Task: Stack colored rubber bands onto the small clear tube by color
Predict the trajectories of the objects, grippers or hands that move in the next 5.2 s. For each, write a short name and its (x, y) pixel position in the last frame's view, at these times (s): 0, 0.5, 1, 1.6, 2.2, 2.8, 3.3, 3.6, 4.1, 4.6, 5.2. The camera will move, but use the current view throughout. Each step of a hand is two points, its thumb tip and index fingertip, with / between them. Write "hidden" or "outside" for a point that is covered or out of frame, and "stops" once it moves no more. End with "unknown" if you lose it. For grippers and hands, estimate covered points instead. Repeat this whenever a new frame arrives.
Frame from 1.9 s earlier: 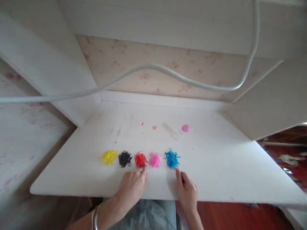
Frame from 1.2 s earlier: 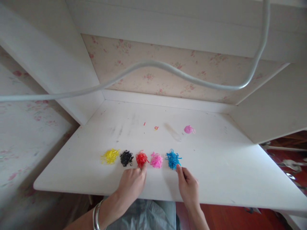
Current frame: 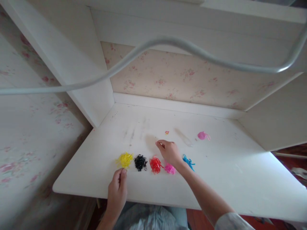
yellow rubber band: (166, 132) (166, 132) (166, 132) (166, 133) (126, 159) hidden hidden hidden hidden hidden hidden
red rubber band: (167, 134) (167, 134) (167, 134) (167, 134) (167, 134) (166, 133) (164, 147) (159, 161) hidden hidden hidden
red rubber band: (167, 132) (167, 132) (167, 132) (167, 132) (167, 132) (167, 132) (167, 132) (167, 132) (167, 132) (166, 133) (155, 156)
left hand: (125, 172)/(126, 174) (128, 172)/(128, 168) (162, 140)/(162, 140) (167, 133)/(165, 135) (126, 161)/(126, 161) (124, 174)/(126, 171) (126, 173)/(126, 170) (129, 170)/(129, 166) (161, 140)/(161, 139) (168, 133)/(166, 134) (157, 162)/(156, 164)
right hand: (158, 143)/(156, 145) (165, 160)/(163, 165) (206, 180)/(203, 193) (202, 179)/(198, 189) (194, 171)/(191, 179) (169, 134)/(170, 134) (167, 149)/(165, 152) (163, 162)/(162, 169) (190, 178)/(190, 191) (188, 179)/(188, 190) (204, 145)/(217, 137)

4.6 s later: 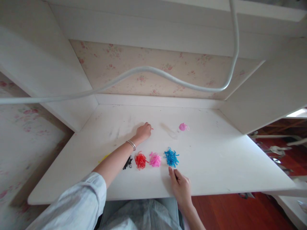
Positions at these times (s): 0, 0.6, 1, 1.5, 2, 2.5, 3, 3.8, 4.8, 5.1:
small clear plastic bottle: (178, 132) (178, 132) (175, 132) (147, 152) (128, 184) (139, 200) (143, 188) (142, 185) (139, 136) (139, 137)
pink bottle cap: (182, 127) (182, 127) (179, 126) (153, 145) (145, 174) (161, 185) (162, 167) (178, 144) (183, 142) (182, 142)
red rubber band: (153, 129) (140, 153) hidden hidden hidden hidden hidden hidden hidden hidden
left hand: (151, 128)/(151, 130) (139, 158)/(139, 160) (135, 155)/(135, 151) (151, 157)/(151, 152) (129, 191)/(145, 190) (141, 184)/(154, 202) (147, 167)/(160, 186) (139, 169)/(156, 178) (143, 140)/(142, 133) (143, 142)/(141, 134)
right hand: (170, 170)/(171, 180) (181, 135)/(194, 127) (174, 125)/(179, 124) (145, 141)/(150, 148) (148, 183)/(141, 186) (165, 192)/(176, 206) (170, 175)/(183, 181) (179, 149)/(186, 152) (181, 144)/(183, 140) (180, 144)/(183, 137)

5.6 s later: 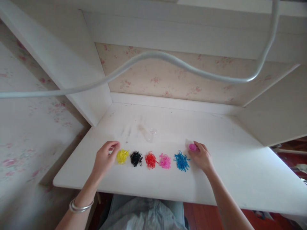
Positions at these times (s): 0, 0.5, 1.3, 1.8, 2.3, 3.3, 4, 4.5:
yellow rubber band: hidden hidden hidden (151, 137) (154, 127) hidden hidden hidden
left hand: (119, 145)/(119, 144) (115, 161)/(117, 159) (109, 163)/(113, 161) (104, 159)/(106, 158) (104, 158)/(105, 158) (134, 138)/(137, 138) (150, 128)/(152, 130) (112, 151)/(115, 150)
right hand: (191, 150)/(193, 142) (199, 154)/(200, 147) (121, 169)/(120, 169) (152, 139)/(151, 139) (155, 127)/(154, 128) (156, 145)/(155, 146) (142, 169)/(141, 176) (127, 173)/(127, 173)

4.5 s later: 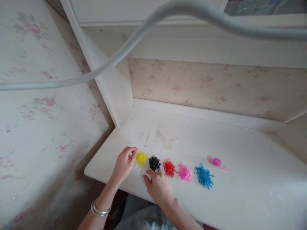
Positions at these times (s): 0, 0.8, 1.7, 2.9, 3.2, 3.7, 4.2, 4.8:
left hand: (137, 151)/(138, 151) (130, 167)/(131, 164) (129, 165)/(129, 165) (129, 166)/(130, 164) (130, 166)/(129, 165) (129, 166)/(130, 165) (141, 155)/(143, 155) (173, 131)/(174, 132)
right hand: (148, 176)/(147, 176) (150, 167)/(149, 170) (182, 140)/(179, 141) (182, 137)/(179, 138) (182, 137)/(179, 138) (180, 136)/(178, 138) (172, 153)/(169, 154) (145, 171)/(143, 164)

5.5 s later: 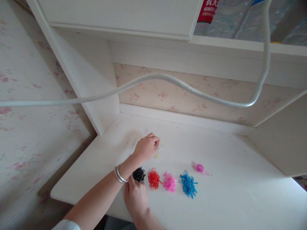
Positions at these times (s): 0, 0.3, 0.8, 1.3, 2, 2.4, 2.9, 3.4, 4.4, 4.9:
yellow rubber band: hidden hidden hidden (152, 157) (161, 144) hidden hidden hidden hidden hidden
yellow rubber band: hidden hidden hidden hidden hidden (147, 156) (159, 144) hidden hidden hidden
left hand: (158, 142)/(160, 144) (150, 143)/(153, 143) (113, 184)/(115, 180) (116, 183)/(118, 181) (117, 179)/(117, 176) (144, 156)/(145, 156) (157, 144)/(159, 144) (134, 152)/(135, 151) (106, 174)/(108, 172) (105, 172)/(106, 172)
right hand: (130, 182)/(126, 180) (131, 180)/(127, 181) (132, 178)/(129, 178) (153, 160)/(151, 159) (163, 143)/(162, 142) (166, 145)/(164, 144) (148, 186)/(145, 188) (136, 188)/(134, 189) (133, 169)/(130, 174) (161, 144)/(161, 145)

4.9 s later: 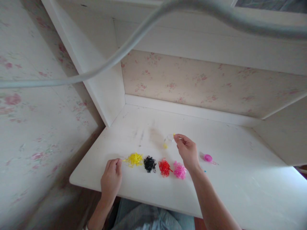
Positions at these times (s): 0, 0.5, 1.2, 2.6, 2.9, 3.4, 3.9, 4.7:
left hand: (120, 162)/(120, 161) (118, 161)/(118, 161) (158, 135)/(158, 136) (133, 164)/(133, 161) (130, 168)/(129, 166) (129, 166)/(130, 166) (126, 165)/(126, 164) (129, 165)/(129, 164)
right hand: (176, 136)/(174, 137) (175, 135)/(174, 135) (142, 171)/(141, 165) (179, 138)/(176, 138) (176, 135)/(173, 134) (160, 157)/(156, 158) (146, 168)/(144, 168) (168, 149)/(165, 149)

